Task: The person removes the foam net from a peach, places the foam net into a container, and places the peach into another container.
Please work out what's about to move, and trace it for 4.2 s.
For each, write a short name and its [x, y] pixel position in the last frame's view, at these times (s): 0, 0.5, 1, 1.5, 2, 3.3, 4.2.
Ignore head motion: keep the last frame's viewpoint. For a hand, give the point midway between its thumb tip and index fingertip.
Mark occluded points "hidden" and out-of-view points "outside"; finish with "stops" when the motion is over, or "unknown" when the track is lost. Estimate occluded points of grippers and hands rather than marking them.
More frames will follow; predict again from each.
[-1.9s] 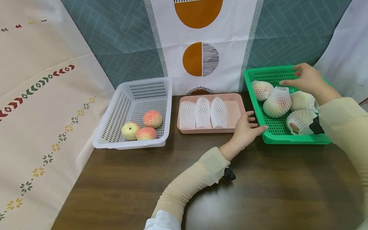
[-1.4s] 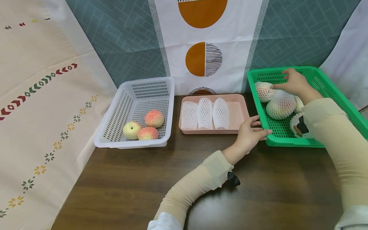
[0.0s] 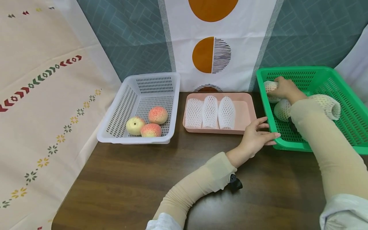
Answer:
red peach: [271, 91] [271, 90] [272, 90] [271, 90] [272, 88] [277, 77] [286, 73]
white foam net: [271, 91] [271, 90] [272, 90] [271, 90] [272, 88] [277, 78] [284, 74]
right hand: [271, 85] [271, 85] [271, 87] [272, 87] [273, 84] [279, 73] [286, 68]

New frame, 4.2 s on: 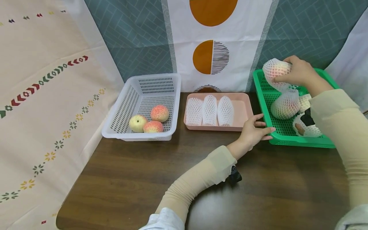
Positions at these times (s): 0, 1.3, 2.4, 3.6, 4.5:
red peach: [279, 73] [283, 80] [273, 97] [254, 112] [236, 120]
white foam net: [278, 74] [282, 81] [272, 97] [254, 112] [236, 120]
left hand: [269, 121] [264, 117] [255, 103] [244, 113] [227, 122]
right hand: [280, 69] [284, 76] [273, 92] [254, 106] [242, 119]

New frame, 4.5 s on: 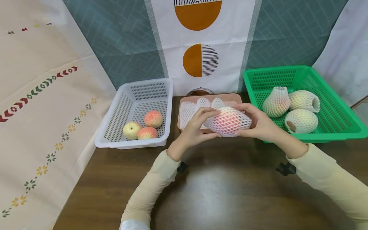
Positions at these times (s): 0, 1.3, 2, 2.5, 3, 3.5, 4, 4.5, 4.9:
red peach: [228, 121] [218, 128] [222, 127] [224, 127] [223, 128] [222, 127] [218, 128] [216, 128] [214, 129]
white foam net: [228, 121] [218, 128] [222, 127] [224, 127] [223, 128] [222, 128] [220, 128] stops
left hand: [219, 124] [210, 130] [208, 128] [199, 123] [202, 127] [204, 128] stops
right hand: [233, 120] [222, 128] [226, 126] [229, 125] [228, 125] [229, 124] [227, 125] [225, 126] [224, 127]

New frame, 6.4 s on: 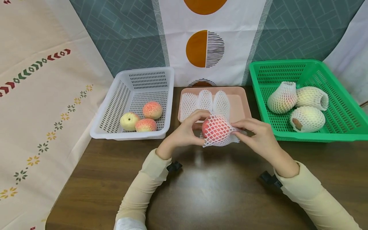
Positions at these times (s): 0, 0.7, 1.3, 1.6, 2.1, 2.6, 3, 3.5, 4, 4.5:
red peach: [216, 129] [208, 127] [197, 121] [189, 118] [166, 110] [147, 98] [138, 92] [134, 95] [130, 95] [134, 100]
white foam net: [220, 131] [220, 131] [222, 133] [224, 132] [234, 115] [242, 100] [238, 94] [237, 94] [238, 99] [236, 103]
left hand: [208, 130] [204, 127] [192, 122] [183, 118] [161, 112] [143, 97] [135, 90] [132, 91] [128, 91] [133, 98]
right hand: [230, 131] [234, 131] [238, 131] [240, 127] [246, 115] [255, 99] [249, 92] [245, 92] [246, 96] [243, 101]

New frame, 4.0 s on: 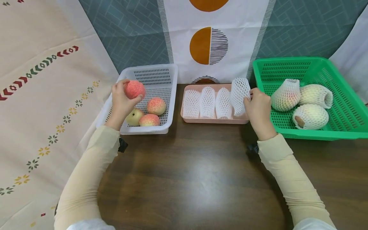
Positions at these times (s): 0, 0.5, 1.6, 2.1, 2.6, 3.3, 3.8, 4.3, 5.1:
red peach: [135, 91] [139, 96] [140, 101] [142, 103] [142, 103] [145, 96] stops
left hand: [133, 88] [138, 94] [139, 98] [141, 100] [140, 100] [142, 95] [156, 89] [183, 85] [226, 95]
right hand: [248, 93] [245, 98] [240, 108] [239, 108] [240, 107] [243, 104] [255, 97] [271, 91] [292, 72]

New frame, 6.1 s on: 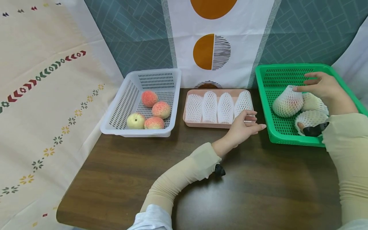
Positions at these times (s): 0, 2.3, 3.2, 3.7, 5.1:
pale peach wrapped in foam net: [287, 102] [283, 103] [281, 102] [282, 102] [288, 91]
left hand: [260, 120] [270, 123] stops
right hand: [300, 79] [289, 100] [286, 102] [286, 100] [297, 86]

